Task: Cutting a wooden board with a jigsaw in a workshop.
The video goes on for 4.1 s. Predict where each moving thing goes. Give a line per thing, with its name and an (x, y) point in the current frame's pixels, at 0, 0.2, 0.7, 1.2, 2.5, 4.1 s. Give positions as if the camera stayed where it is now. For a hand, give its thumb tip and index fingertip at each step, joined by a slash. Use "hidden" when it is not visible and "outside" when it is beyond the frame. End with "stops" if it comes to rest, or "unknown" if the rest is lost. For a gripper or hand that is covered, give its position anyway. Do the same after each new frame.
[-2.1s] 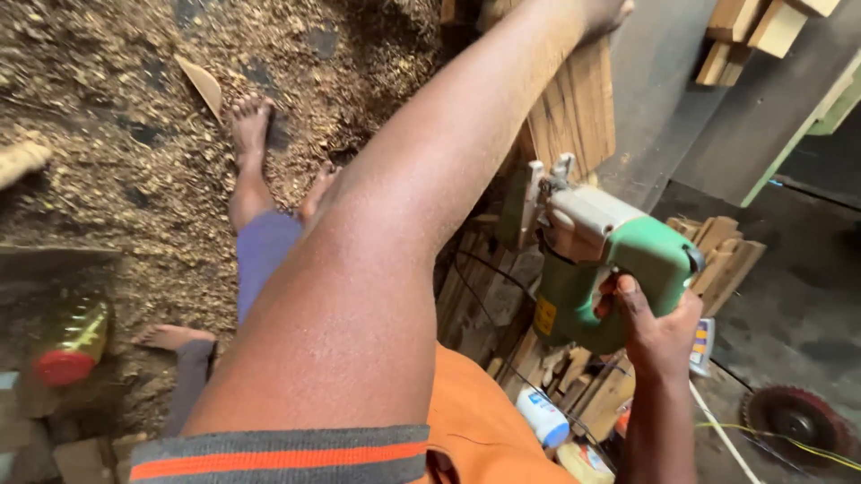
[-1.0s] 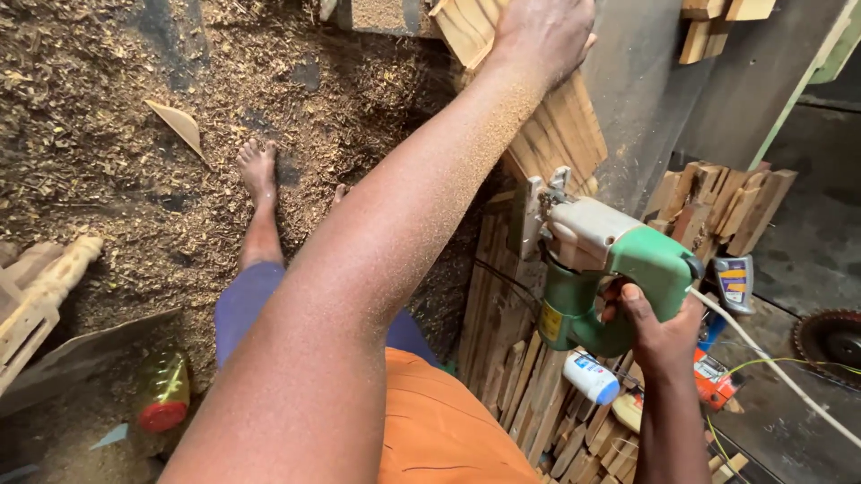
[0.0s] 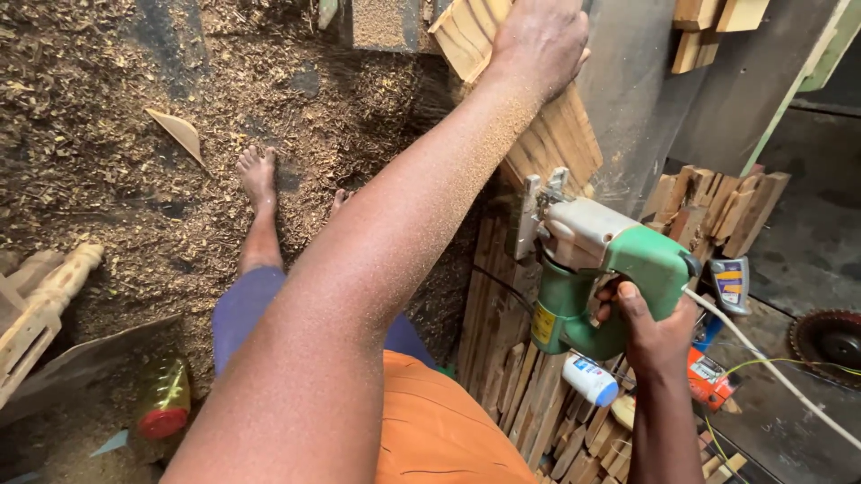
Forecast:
wooden board with dark grain: (527, 98) (527, 101) (526, 101) (523, 105) (511, 107) (505, 107)
left hand: (588, 50)/(555, 33) (587, 54)/(551, 36) (586, 53)/(550, 33) (583, 51)/(543, 34) (571, 51)/(536, 21) (564, 50)/(532, 33)

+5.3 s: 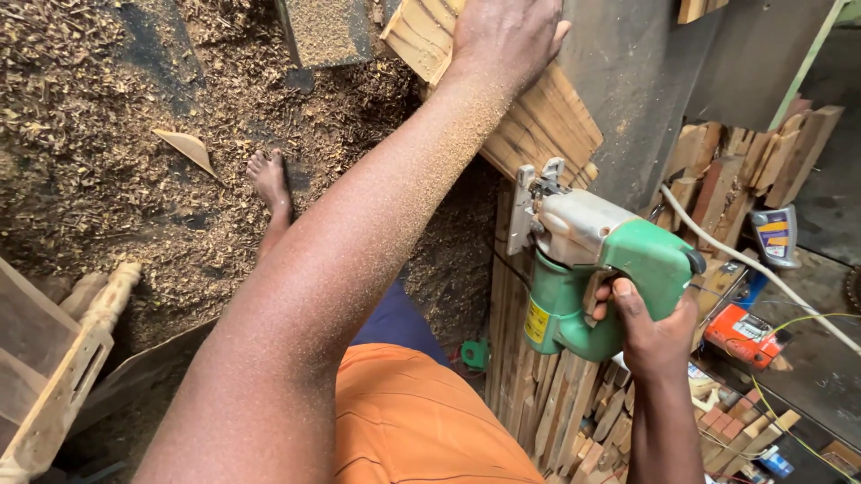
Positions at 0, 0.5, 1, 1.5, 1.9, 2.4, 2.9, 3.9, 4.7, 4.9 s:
green and silver jigsaw: (601, 261) (599, 258) (599, 256) (603, 255) (605, 252) (608, 247) (608, 244) (608, 239) (610, 229) (609, 225)
wooden board with dark grain: hidden (501, 91) (501, 92) (505, 92) (506, 91) (506, 88) (506, 83) (509, 77) stops
right hand: (620, 280)/(615, 274) (617, 278)/(613, 268) (618, 276)/(613, 265) (623, 273)/(622, 258) (625, 270)/(623, 255) (629, 269)/(626, 257) (628, 265)/(623, 252) (631, 264)/(624, 257) (632, 255)/(629, 242) (634, 253)/(630, 243)

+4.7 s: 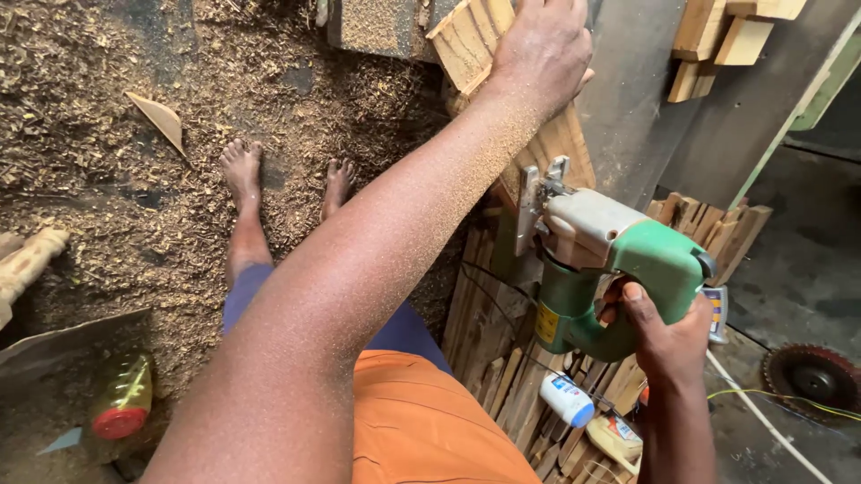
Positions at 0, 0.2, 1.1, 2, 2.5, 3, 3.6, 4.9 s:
green and silver jigsaw: (609, 259) (608, 256) (611, 248) (614, 239) (623, 240) (613, 237) (620, 226) (621, 227)
left hand: (588, 70)/(556, 36) (588, 68)/(553, 36) (592, 63)/(555, 28) (593, 64)/(569, 12) (555, 29)/outside (550, 20)/outside (560, 11)/outside (557, 15)/outside
right hand: (631, 285)/(624, 274) (632, 283)/(625, 275) (635, 277)/(630, 266) (637, 270)/(633, 260) (643, 270)/(639, 257) (636, 266)/(631, 257) (646, 264)/(644, 247) (650, 261)/(646, 245)

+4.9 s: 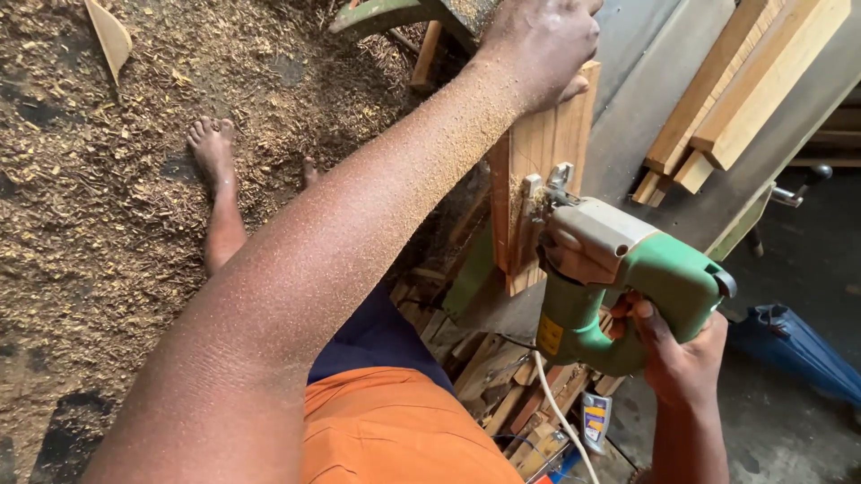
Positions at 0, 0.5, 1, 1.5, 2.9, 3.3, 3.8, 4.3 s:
green and silver jigsaw: (618, 272) (618, 267) (621, 266) (624, 262) (641, 254) (639, 253) (639, 248) (638, 245)
right hand: (644, 305)/(636, 293) (645, 302)/(636, 292) (648, 300)/(641, 288) (649, 296)/(640, 288) (668, 292)/(656, 282) (667, 292)/(656, 277) (666, 287)/(656, 274) (665, 282)/(654, 267)

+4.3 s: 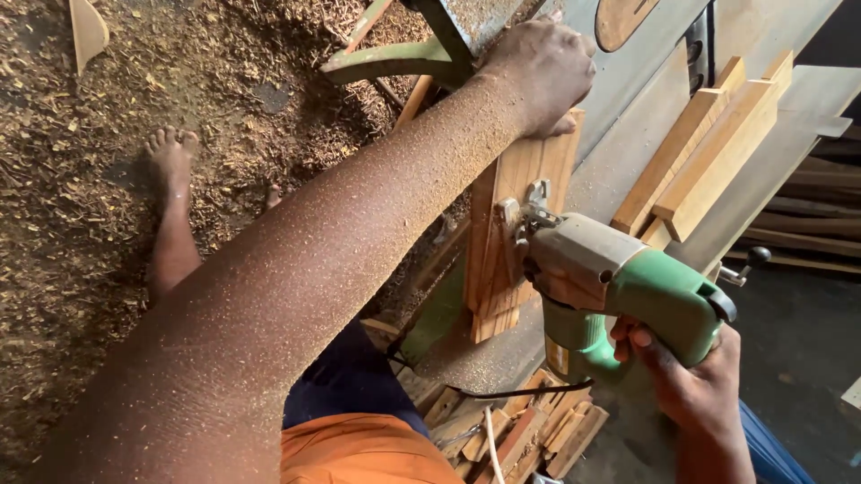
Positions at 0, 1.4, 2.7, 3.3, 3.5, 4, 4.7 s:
green and silver jigsaw: (612, 290) (615, 278) (620, 266) (616, 262) stops
left hand: (568, 128)/(557, 80) (566, 127)/(562, 81) (571, 124)/(568, 74) (578, 119)/(569, 67) (577, 117)/(568, 66) (577, 118)/(568, 66) (577, 121)/(576, 72)
right hand: (638, 328)/(626, 314) (641, 320)/(634, 305) (647, 311)/(642, 303) (647, 309)/(644, 289) (646, 309)/(642, 292) (648, 308)/(648, 305) (647, 306)/(644, 273)

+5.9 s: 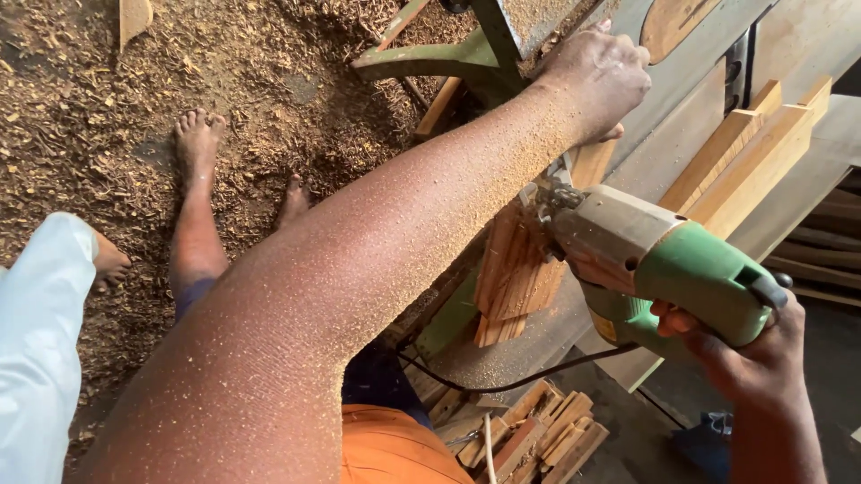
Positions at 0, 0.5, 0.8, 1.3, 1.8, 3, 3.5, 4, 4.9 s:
left hand: (612, 138)/(615, 88) (598, 148)/(596, 66) (614, 146)/(602, 78) (616, 145)/(611, 70) (614, 148)/(612, 77) (617, 144)/(615, 78) (617, 146)/(614, 78) (618, 145)/(614, 82) (619, 152)/(613, 88)
right hand: (678, 315)/(675, 296) (668, 327)/(663, 310) (675, 325)/(670, 308) (672, 328)/(669, 310) (675, 326)/(673, 310) (671, 321)/(670, 305) (672, 316)/(671, 297) (670, 315)/(668, 303) (664, 314)/(662, 291)

